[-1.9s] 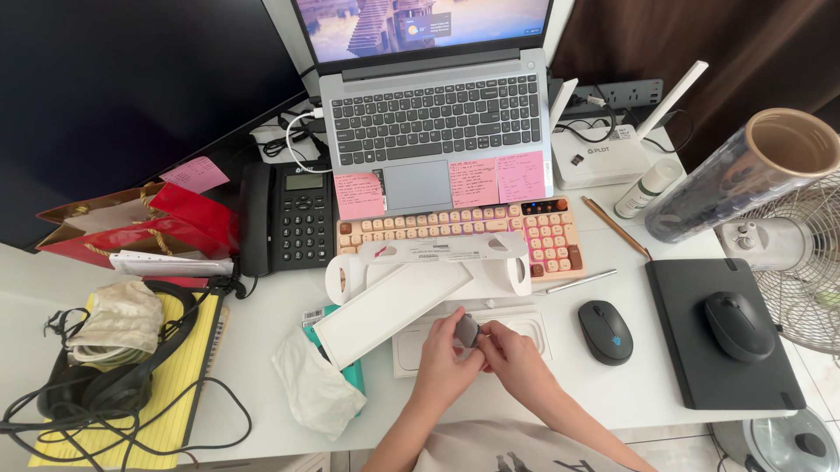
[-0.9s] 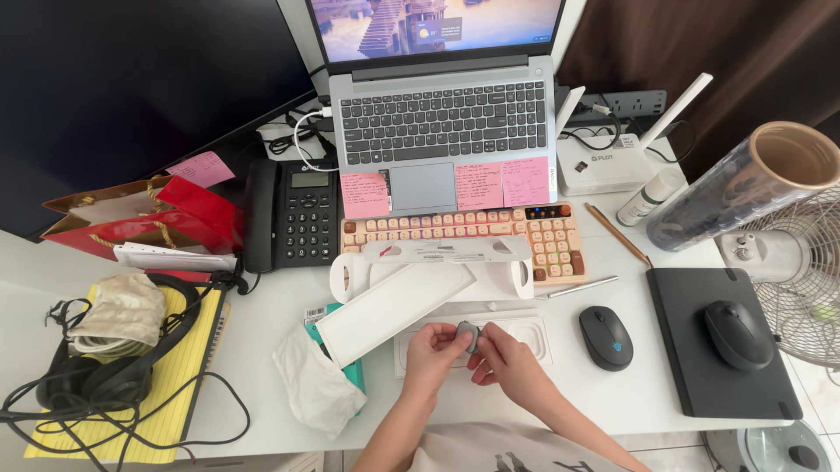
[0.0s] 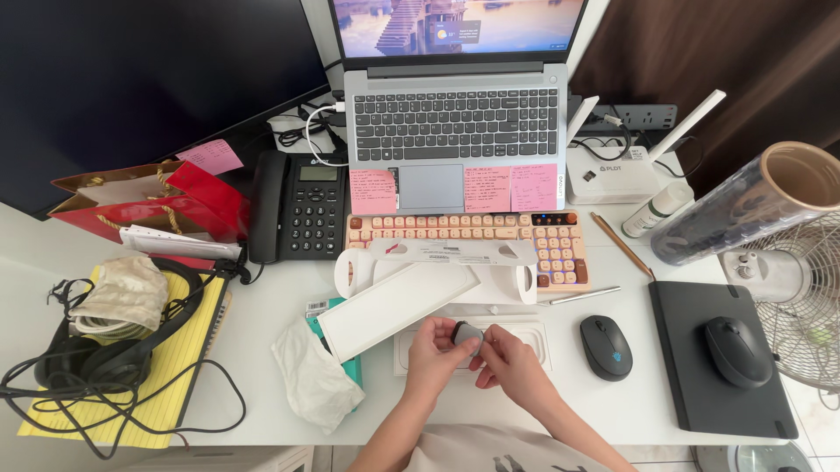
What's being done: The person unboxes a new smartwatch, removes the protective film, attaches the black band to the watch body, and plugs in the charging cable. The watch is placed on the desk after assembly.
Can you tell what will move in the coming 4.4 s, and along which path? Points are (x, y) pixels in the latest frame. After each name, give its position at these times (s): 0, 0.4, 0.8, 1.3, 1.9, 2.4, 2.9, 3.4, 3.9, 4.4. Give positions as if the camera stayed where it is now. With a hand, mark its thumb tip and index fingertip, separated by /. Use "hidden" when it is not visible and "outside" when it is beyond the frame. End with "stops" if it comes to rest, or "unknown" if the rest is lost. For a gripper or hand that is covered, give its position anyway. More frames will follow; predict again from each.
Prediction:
black smartwatch body: (462, 334) (459, 335) (464, 338) (460, 340) (488, 336) (507, 333) (503, 326) (503, 328) (503, 332) (508, 338)
gray protective watch sleeve: (469, 338) (470, 340) (480, 346) (509, 332) (526, 327) (533, 329) (532, 340) stops
left hand: (475, 340)/(455, 327) (450, 328)/(455, 322) (459, 338)/(463, 327) (447, 337)/(452, 330) (489, 342)/(494, 321) (505, 342)/(512, 324) (500, 327)/(507, 312) (495, 338)/(504, 312) (494, 335)/(502, 315) (483, 344)/(507, 314)
right hand: (482, 344)/(483, 355) (485, 346)/(481, 354) (497, 349)/(492, 356) (523, 338)/(524, 345) (542, 335)/(536, 320) (550, 335)/(539, 319) (547, 334)/(529, 319) (512, 347)/(507, 311) (502, 350)/(506, 317) (503, 351)/(506, 325)

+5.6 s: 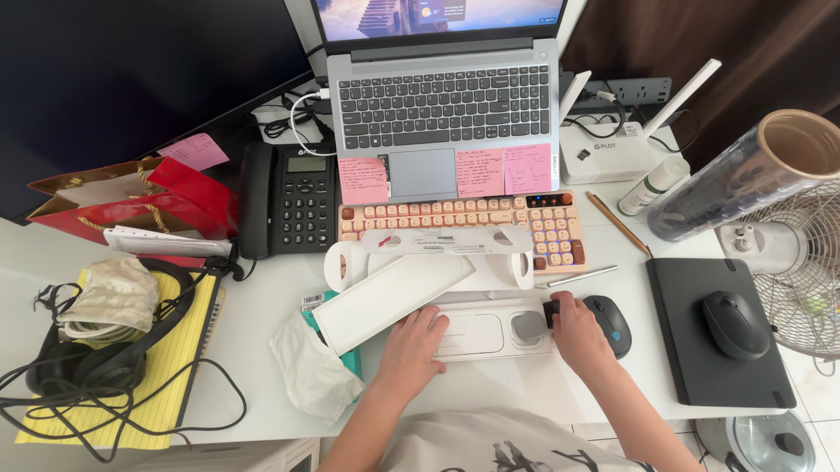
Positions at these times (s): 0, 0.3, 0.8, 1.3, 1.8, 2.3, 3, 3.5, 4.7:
white cardboard cable holder: (463, 334) (463, 334) (463, 334) (464, 340) (463, 338) (464, 339) (463, 337) (464, 338) (481, 318)
left hand: (441, 372)/(443, 327) (441, 372)/(445, 322) (438, 370)/(446, 310) (439, 378)/(449, 313) (446, 380)/(450, 315) (442, 375)/(446, 316) (443, 373)/(443, 328) (449, 374)/(452, 319) (477, 352)/(453, 296)
right hand: (555, 317)/(558, 299) (552, 322)/(556, 301) (543, 318)/(542, 295) (494, 363)/(486, 315) (495, 343)/(503, 322) (481, 361)/(495, 318) (484, 364)/(487, 318) (483, 365)/(490, 323) (484, 331)/(488, 294)

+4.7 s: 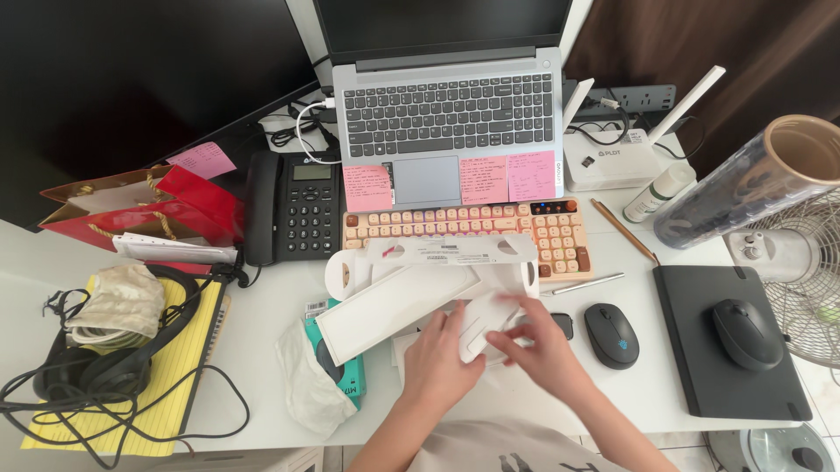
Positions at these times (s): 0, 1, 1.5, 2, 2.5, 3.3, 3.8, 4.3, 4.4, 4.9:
gray protective watch sleeve: (530, 322) (530, 322) (530, 322) (530, 322) (530, 322) (530, 322) (530, 322) (530, 322) (530, 322) (503, 306)
white molded watch tray: (472, 344) (471, 342) (471, 342) (471, 342) (471, 342) (471, 342) (471, 342) (474, 339) (473, 339) (452, 334)
white cardboard cable holder: (486, 324) (484, 323) (486, 318) (430, 284) (440, 307) (423, 323) (392, 303) (386, 316) stops
white coiled charging cable: hidden (490, 357) (496, 343) (543, 301) (579, 297) (553, 305) (509, 320) (509, 332) (510, 339) (522, 341)
left hand: (482, 359)/(458, 302) (461, 348)/(477, 319) (465, 340)/(473, 306) (416, 293)/(408, 284) (445, 348)/(420, 300) (424, 365)/(400, 304) (401, 322)/(367, 272) (456, 388)/(452, 323) (453, 383)/(451, 318) (413, 391)/(406, 317)
right hand: (488, 337)/(493, 300) (488, 340)/(512, 285) (495, 329)/(511, 303) (561, 307)/(552, 319) (622, 282)/(593, 304) (557, 295)/(558, 299) (515, 312)/(518, 313) (537, 330)/(529, 325) (539, 342)/(530, 344) (542, 328)/(543, 343)

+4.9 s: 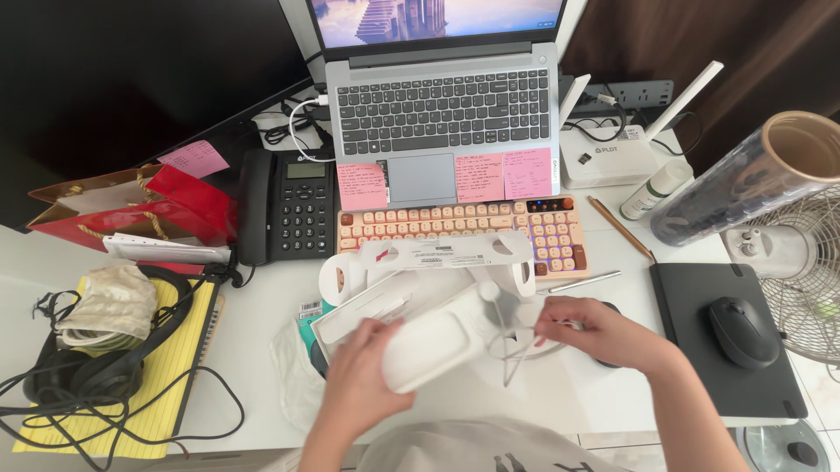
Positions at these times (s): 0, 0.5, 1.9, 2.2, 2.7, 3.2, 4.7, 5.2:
gray protective watch sleeve: (500, 308) (486, 284) hidden hidden (474, 316) (474, 316) hidden hidden
white molded watch tray: (449, 336) (405, 314) (416, 293) (398, 311) stops
white coiled charging cable: (518, 342) (485, 326) (504, 336) (515, 344) (519, 338) (523, 331) hidden hidden
white band box with strap picture: hidden (466, 338) (466, 338) (469, 335) (470, 357) (451, 383) (469, 308) (483, 311)
black band half with holes: hidden hidden hidden hidden hidden hidden (465, 278) (482, 279)
left hand: (409, 393)/(402, 318) (361, 365)/(363, 305) (417, 339)/(392, 267) (456, 385)/(455, 338) (460, 397)/(449, 332) (422, 432)/(427, 357) (440, 328)/(455, 309) (467, 339)/(476, 320)
right hand: (539, 329)/(540, 343) (500, 310)/(503, 313) (521, 324)/(520, 328) (531, 333)/(532, 339) (539, 319)/(535, 328) (533, 299)/(531, 308) (498, 308)/(509, 269) (477, 312)/(485, 302)

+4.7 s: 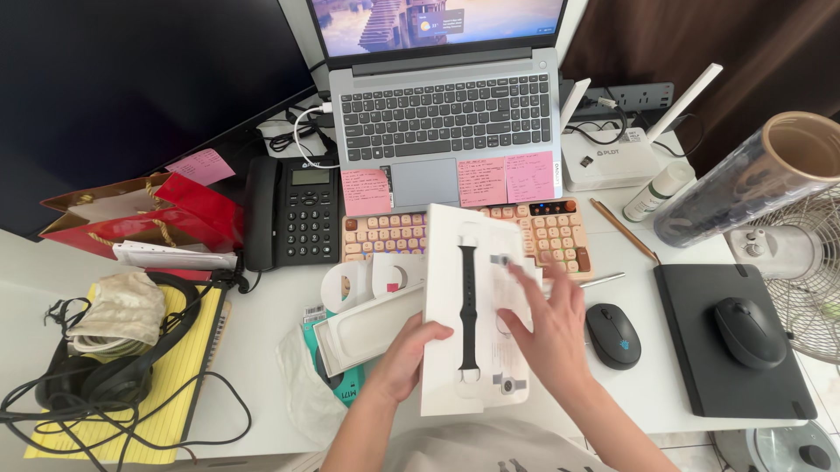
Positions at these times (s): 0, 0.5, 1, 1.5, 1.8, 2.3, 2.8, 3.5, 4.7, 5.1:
white band box with strap picture: (472, 309) (487, 313) (480, 311) (461, 311) (424, 301) (387, 268) (358, 278) stops
white band holder card: (469, 312) (484, 313) (489, 314) (477, 315) (510, 312) (528, 313) (492, 331) (485, 330) (416, 288) (408, 274)
black band half with holes: (469, 279) (485, 280) (493, 282) (485, 285) (518, 281) (523, 278) (481, 299) (485, 305) (541, 290) (527, 289)
black band half with pin: (469, 344) (484, 347) (484, 348) (467, 347) (507, 343) (535, 344) (508, 363) (495, 363) (548, 355) (521, 355)
left hand: (444, 329)/(459, 311) (471, 340)/(480, 321) (473, 317)/(462, 310) (441, 306)/(448, 297) (397, 295)/(402, 288) (393, 288)/(407, 251) (469, 308)/(480, 299) (479, 312)/(480, 303) (404, 271)/(392, 246) (429, 253)/(422, 223)
right hand: (501, 309)/(512, 270) (480, 313)/(489, 304) (489, 311)/(513, 288) (505, 296)/(500, 295) (536, 289)/(530, 289) (543, 286)/(543, 266) (500, 309)/(498, 294) (481, 331)/(484, 324) (551, 284)/(540, 266) (525, 310)/(520, 279)

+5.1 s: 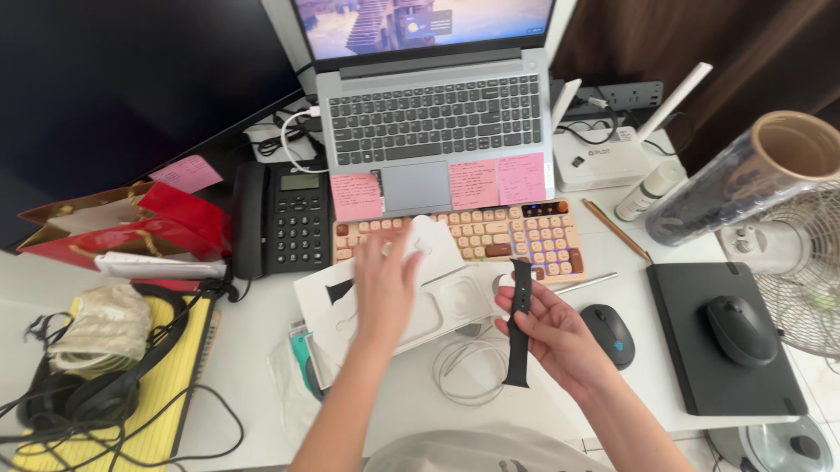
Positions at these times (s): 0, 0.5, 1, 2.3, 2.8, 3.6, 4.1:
black band half with holes: (522, 291) (502, 301) (509, 318) (521, 312) (508, 326) (570, 314) (556, 311)
black band half with pin: (517, 359) (495, 363) (492, 364) (484, 357) (472, 371) (492, 351) (462, 335)
left hand: (421, 257)/(413, 227) (498, 361)/(503, 317) (495, 364)/(499, 317) (489, 314)/(503, 361) (482, 325)/(492, 350) (506, 356)/(503, 363) (471, 318)/(479, 333)
right hand: (520, 313)/(515, 281) (492, 333)/(501, 308) (494, 327)/(501, 318) (498, 326)/(502, 328) (492, 337)/(496, 327) (559, 330)/(572, 326) (544, 332)/(564, 310)

